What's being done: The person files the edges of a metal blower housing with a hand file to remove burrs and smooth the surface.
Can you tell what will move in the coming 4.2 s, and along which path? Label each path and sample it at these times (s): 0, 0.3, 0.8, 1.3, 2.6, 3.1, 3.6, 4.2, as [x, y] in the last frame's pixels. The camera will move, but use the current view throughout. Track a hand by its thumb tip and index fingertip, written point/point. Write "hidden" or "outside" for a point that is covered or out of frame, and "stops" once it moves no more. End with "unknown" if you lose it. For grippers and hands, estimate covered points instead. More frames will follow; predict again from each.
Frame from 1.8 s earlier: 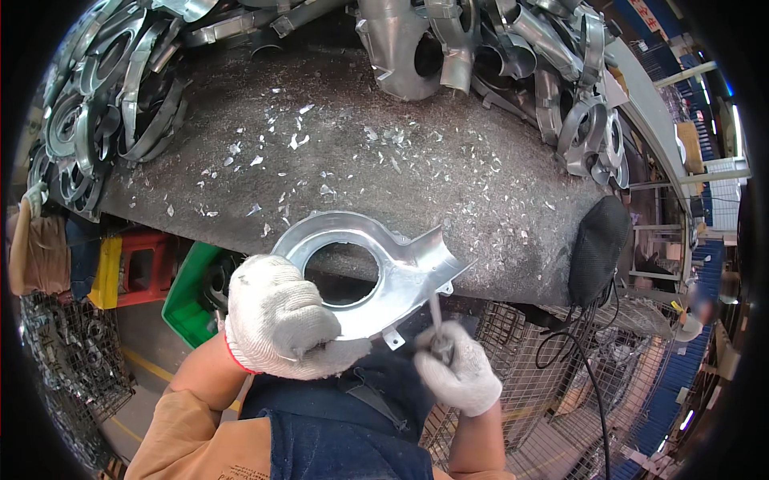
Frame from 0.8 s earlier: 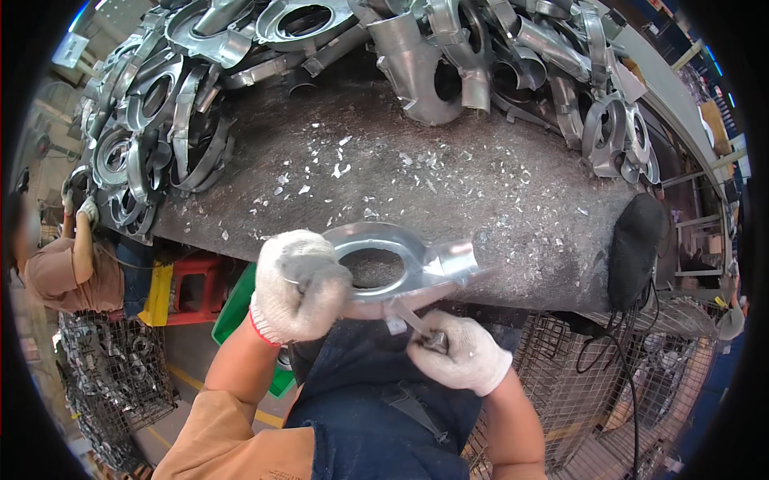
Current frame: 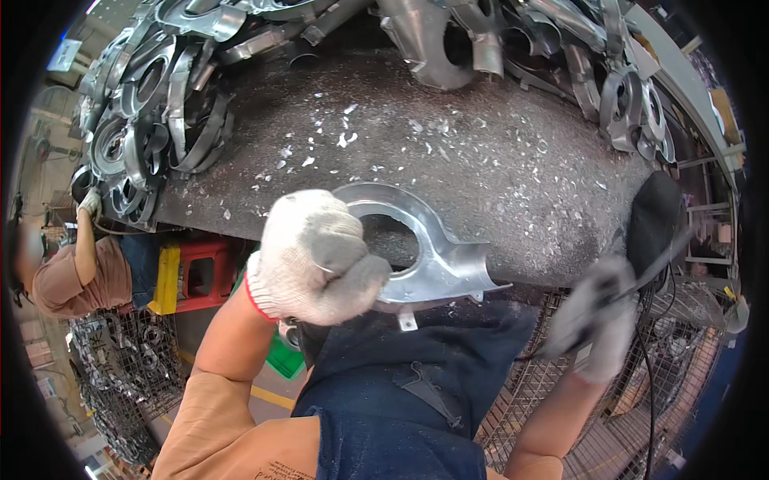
silver metal blower housing: [402, 250] [401, 243] [400, 248] [400, 245] [413, 245] [410, 250] [418, 249] [426, 244]
metal hand file: [643, 278] [598, 283] [501, 329] [437, 362] [442, 333] [426, 369] [441, 341] [448, 321]
left hand: [368, 268]/[332, 278] [362, 248]/[340, 260] [375, 259]/[337, 271] [374, 256]/[340, 264] [397, 284]/[354, 273] [391, 291]/[352, 278] [398, 286]/[353, 279] [415, 264]/[376, 270]
right hand: [600, 322]/[589, 274] [547, 316]/[591, 271] [459, 397]/[502, 300] [444, 374]/[456, 351] [459, 356]/[473, 335] [450, 385]/[474, 366] [447, 361]/[466, 346] [463, 336]/[479, 323]

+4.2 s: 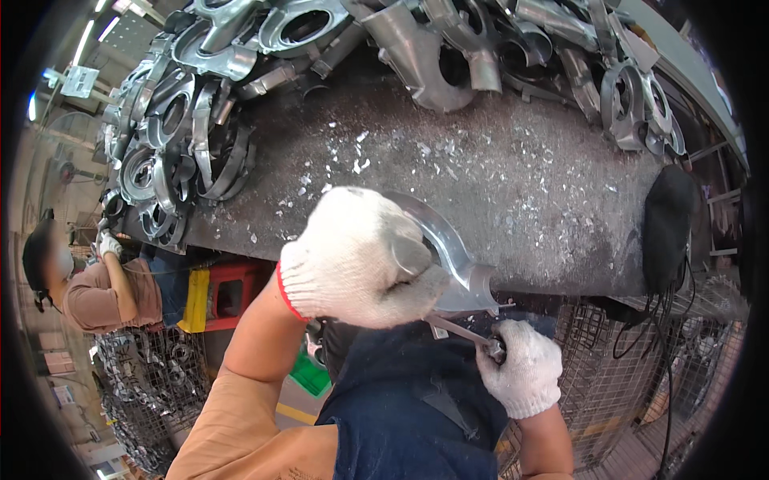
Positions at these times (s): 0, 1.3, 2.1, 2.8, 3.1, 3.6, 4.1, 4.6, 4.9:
silver metal blower housing: [435, 258] [432, 261] [440, 243] [445, 263] [439, 263] [434, 260] stops
metal hand file: [466, 334] [468, 321] [483, 308] [519, 317] [515, 312] [500, 316] [475, 339] [519, 331] [502, 303]
left hand: [426, 278]/[389, 284] [410, 281]/[383, 295] [431, 340]/[421, 322] [481, 349]/[469, 341] [476, 348]/[464, 342] [461, 352]/[441, 331] [461, 348]/[429, 335] [461, 348]/[426, 339] [457, 341]/[426, 335]
right hand: [482, 348]/[497, 335] [461, 336]/[478, 322] [464, 335]/[483, 323] [492, 342]/[507, 325] [497, 332]/[511, 318] [477, 356]/[483, 341] [460, 367]/[467, 349] [481, 345]/[493, 335] [484, 327]/[497, 319]

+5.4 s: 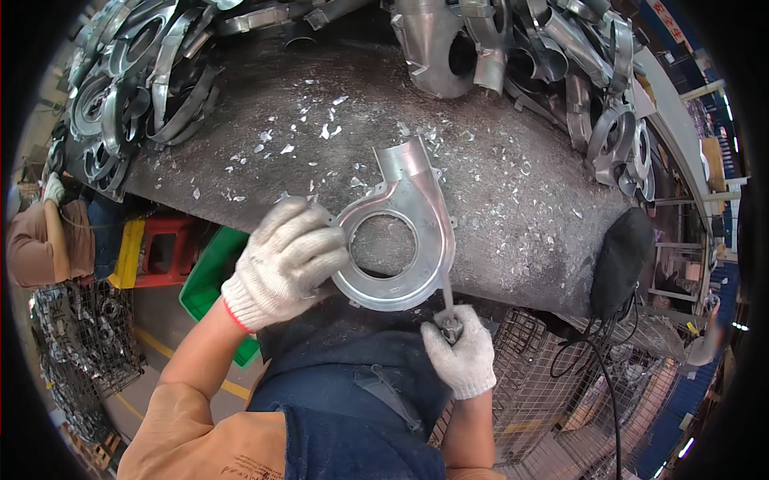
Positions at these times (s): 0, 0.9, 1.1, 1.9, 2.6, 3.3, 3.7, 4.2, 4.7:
silver metal blower housing: [393, 234] [370, 273] [367, 275] [378, 277] [376, 281] [386, 272] [388, 282] [379, 281] [358, 272]
metal hand file: [448, 300] [421, 338] [435, 320] [406, 378] [391, 379] [404, 349] [422, 340] [416, 331] [405, 364]
left hand: [327, 284]/[343, 258] [369, 345]/[351, 315] [351, 354]/[341, 317] [347, 364]/[345, 338] [322, 364]/[342, 336] [372, 374]/[365, 313] [388, 370]/[359, 321] [374, 351]/[348, 313] [336, 353]/[338, 332]
right hand: [424, 326]/[441, 319] [408, 342]/[426, 333] [417, 334]/[435, 322] [416, 401]/[422, 381] [405, 390]/[411, 381] [432, 349]/[438, 343] [425, 351]/[437, 344] [413, 339]/[422, 336] [387, 399]/[391, 386]

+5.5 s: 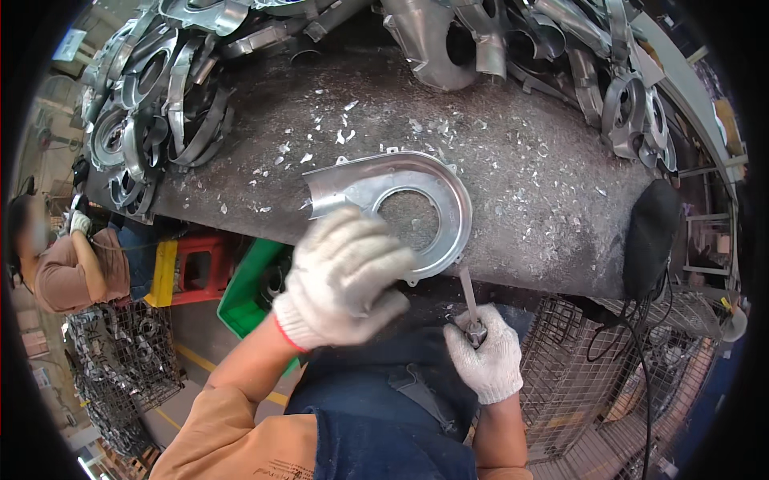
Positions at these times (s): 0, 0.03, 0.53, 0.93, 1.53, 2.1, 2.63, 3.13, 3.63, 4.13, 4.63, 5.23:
silver metal blower housing: [396, 214] [396, 214] [410, 244] [418, 243] [407, 245] [401, 247] [403, 239] [412, 254] [404, 252] [415, 271] [421, 274] [415, 276]
metal hand file: [470, 302] [472, 303] [465, 327] [464, 312] [462, 314] [484, 293] [471, 316] [473, 306] [461, 307] [478, 323] [459, 345] [458, 351]
left hand: [403, 292]/[415, 262] [388, 281]/[402, 254] [413, 317]/[416, 300] [432, 315]/[431, 300] [419, 317]/[424, 298] [413, 321]/[416, 303] [376, 325]/[366, 282] [350, 306]/[361, 273] [343, 294]/[353, 260] [321, 318]/[362, 278] [319, 316]/[371, 294] [316, 328]/[352, 288]
right hand: [446, 330]/[461, 321] [447, 330]/[463, 320] [434, 344]/[447, 332] [449, 322]/[463, 319] [437, 345]/[449, 332] [466, 310]/[478, 306] [451, 355]/[457, 340] [453, 321]/[466, 312] [446, 349]/[448, 337] [486, 356]/[487, 343] [483, 362]/[477, 352] [468, 369]/[471, 362]

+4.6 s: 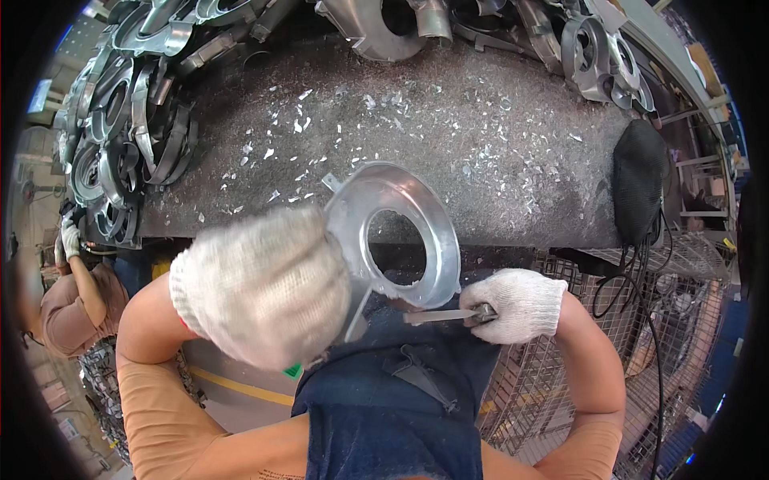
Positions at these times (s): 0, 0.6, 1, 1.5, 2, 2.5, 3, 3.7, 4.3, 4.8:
silver metal blower housing: [382, 242] [380, 244] [382, 244] [385, 240] [381, 244] [419, 250] [412, 251] [410, 250] [392, 252] [374, 239]
metal hand file: [451, 316] [451, 322] [455, 328] [456, 292] [485, 318] [482, 294] [476, 301] [482, 300] [449, 353] [426, 377]
left hand: [292, 302]/[336, 270] [293, 316]/[318, 269] [304, 323]/[324, 273] [322, 313]/[331, 261] [371, 334]/[361, 299] [438, 356]/[442, 319] [434, 344]/[438, 315] [434, 348]/[434, 315] [407, 353]/[403, 321] [381, 340]/[381, 303]
right hand: [478, 330]/[471, 319] [465, 339]/[466, 331] [468, 335]/[468, 331] [474, 295]/[476, 280] [454, 366]/[448, 351] [453, 313]/[459, 289] [442, 347]/[442, 327] [462, 326]/[463, 311] [445, 374]/[445, 365] [429, 384]/[424, 375]

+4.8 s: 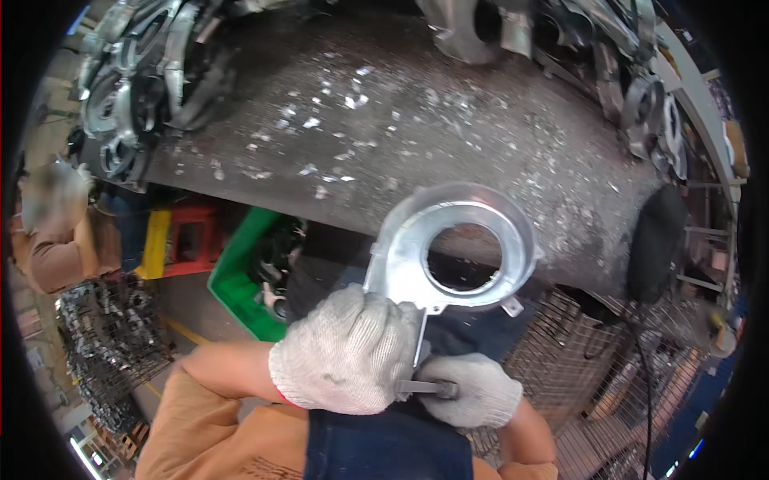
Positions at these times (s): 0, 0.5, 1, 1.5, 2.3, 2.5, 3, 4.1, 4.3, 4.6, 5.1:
silver metal blower housing: [447, 258] [394, 246] [434, 249] [435, 222] [357, 222] [184, 214] outside hidden hidden hidden hidden
metal hand file: [425, 388] [432, 300] [476, 296] [460, 288] [429, 289] [450, 275] [530, 288] [536, 278] [509, 291] [474, 326] [463, 322]
silver metal blower housing: [464, 26] [464, 26] [464, 26] [464, 26] [464, 26] [464, 26] [464, 26] [464, 26] [416, 216] [393, 220] [395, 223]
left hand: [397, 347]/[411, 312] [329, 301]/[343, 272] [367, 330]/[370, 296] [368, 347]/[373, 304] [296, 289]/[299, 263] [164, 260]/[166, 258] [214, 176]/[212, 162] [389, 276]/[399, 237] [383, 282]/[377, 253] [377, 309]/[354, 283] [386, 318]/[367, 295]
right hand: [427, 395]/[423, 385] [404, 325]/[407, 312] [432, 343]/[441, 317] [416, 331]/[424, 310] [406, 336]/[423, 287] [428, 333]/[453, 286] [490, 298]/[544, 279] [506, 312]/[542, 281] [495, 340]/[530, 302] [481, 379]/[494, 339] [477, 377]/[490, 338]

